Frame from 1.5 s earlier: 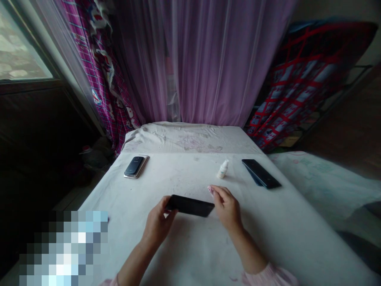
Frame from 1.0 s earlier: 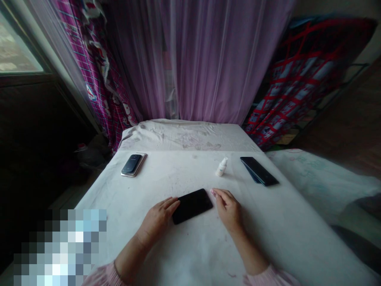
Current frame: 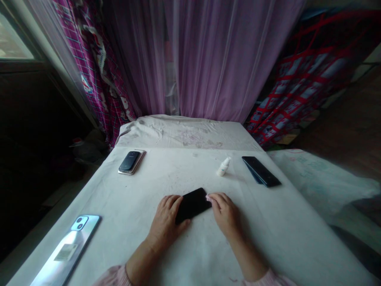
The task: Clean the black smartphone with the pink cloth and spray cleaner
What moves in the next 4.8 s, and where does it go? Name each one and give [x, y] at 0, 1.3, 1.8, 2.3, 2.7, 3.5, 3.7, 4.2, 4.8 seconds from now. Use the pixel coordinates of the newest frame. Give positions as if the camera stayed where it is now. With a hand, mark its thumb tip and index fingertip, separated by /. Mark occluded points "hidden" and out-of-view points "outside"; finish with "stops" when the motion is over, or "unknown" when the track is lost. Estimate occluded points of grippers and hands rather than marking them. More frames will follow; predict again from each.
small pink cloth: [208, 198] [208, 203] [212, 205] [207, 209] [202, 210] [212, 204] [212, 205] [203, 209] [206, 210]
left hand: [186, 220]/[185, 200] [178, 225]/[177, 199] [178, 225]/[178, 199] [178, 224]/[177, 198] [178, 225]/[178, 198] [183, 223]/[178, 201] [182, 221]/[178, 203] [173, 202]/[176, 209] [173, 202]/[173, 210]
right hand: [213, 199]/[207, 199] [212, 205]/[204, 202] [215, 208]/[208, 205] [210, 212]/[203, 209] [207, 213]/[200, 210] [216, 206]/[210, 199] [215, 207]/[209, 196] [205, 209]/[200, 192] [207, 210]/[200, 205]

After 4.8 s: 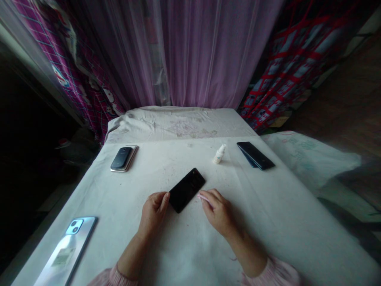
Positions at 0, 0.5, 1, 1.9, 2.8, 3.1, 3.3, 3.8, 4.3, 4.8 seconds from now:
black smartphone: [186, 190] [186, 189] [185, 191] [187, 191] [183, 192] [185, 193] [191, 183] [188, 191] stops
small pink cloth: [203, 198] [203, 197] [203, 197] [207, 176] [188, 180] [198, 173] [180, 190] [202, 175] [207, 171] [208, 181]
left hand: [170, 193]/[171, 201] [172, 198]/[173, 199] [170, 196]/[172, 199] [171, 200]/[173, 196] [171, 200]/[174, 196] [172, 202]/[175, 196] [172, 201]/[175, 196] [173, 200]/[177, 195] stops
right hand: [204, 197]/[197, 193] [204, 197]/[199, 194] [205, 197]/[199, 192] [210, 177]/[204, 172] [192, 181]/[185, 179] [201, 174]/[194, 172] [185, 190]/[178, 188] [204, 177]/[198, 173] [210, 172]/[204, 169] [210, 182]/[205, 181]

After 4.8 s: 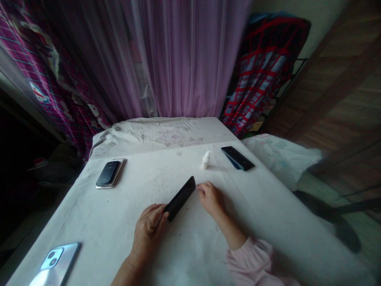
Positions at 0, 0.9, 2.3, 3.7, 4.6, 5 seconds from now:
small pink cloth: [198, 188] [193, 184] [187, 193] [180, 189] [173, 180] [173, 191]
left hand: [167, 213]/[170, 207] [162, 212]/[163, 207] [185, 225]/[187, 213] [179, 220]/[186, 211] stops
right hand: [200, 189]/[196, 188] [195, 185]/[190, 184] [190, 193]/[184, 194] [182, 189]/[178, 191] [174, 179]/[173, 182] [175, 191]/[171, 194]

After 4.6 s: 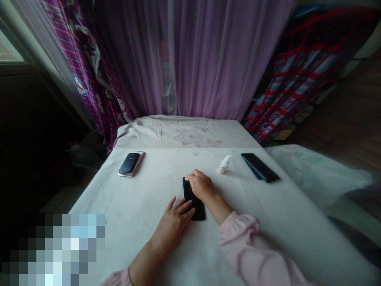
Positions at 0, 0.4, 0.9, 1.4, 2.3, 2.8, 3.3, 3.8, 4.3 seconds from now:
black smartphone: [192, 197] [191, 198] [191, 199] [193, 195] [194, 189] [195, 193] [194, 193] [188, 196] [194, 194]
small pink cloth: [187, 179] [186, 190] [184, 182] [208, 188] [215, 188] [213, 183] [205, 177] [188, 186] [202, 181]
left hand: [190, 218]/[197, 211] [189, 218]/[199, 210] [190, 218]/[197, 211] [194, 217]/[198, 206] [185, 196]/[185, 182] [193, 210]/[181, 188] [186, 207]/[180, 189] stops
right hand: [189, 178]/[186, 181] [188, 190]/[184, 192] [186, 183]/[183, 185] [208, 187]/[203, 187] [215, 187]/[212, 185] [215, 184]/[210, 182] [207, 178]/[202, 178] [189, 185]/[186, 188] [205, 181]/[200, 182]

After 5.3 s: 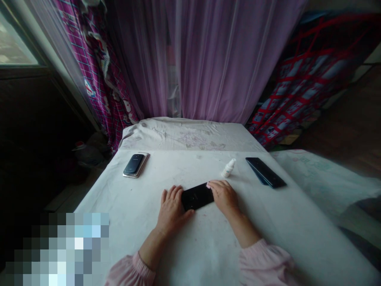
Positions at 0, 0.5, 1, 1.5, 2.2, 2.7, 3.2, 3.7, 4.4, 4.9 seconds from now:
small pink cloth: [209, 185] [201, 191] [210, 183] [214, 187] [219, 196] [203, 201] [196, 196] [205, 186] [199, 187] [204, 188]
right hand: [212, 185]/[205, 185] [205, 191]/[199, 191] [214, 183]/[208, 182] [217, 188]/[212, 188] [222, 197]/[216, 197] [207, 203]/[201, 201] [198, 197]/[194, 198] [206, 188]/[203, 188] [201, 187]/[198, 188] [207, 188]/[202, 189]

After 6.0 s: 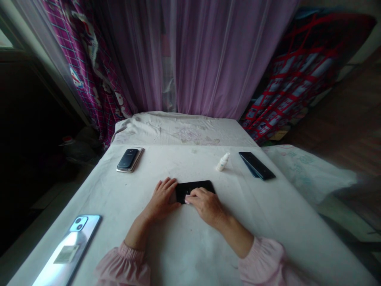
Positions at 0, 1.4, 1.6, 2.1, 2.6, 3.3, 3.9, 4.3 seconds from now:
small pink cloth: [188, 199] [197, 183] [210, 183] [190, 193] [189, 189] [194, 197] [212, 179] [213, 187]
right hand: [190, 200]/[185, 201] [201, 184]/[196, 184] [213, 184]/[207, 183] [193, 194]/[188, 195] [191, 190]/[187, 192] [197, 197]/[192, 199] [212, 180]/[208, 181] [215, 189]/[211, 187]

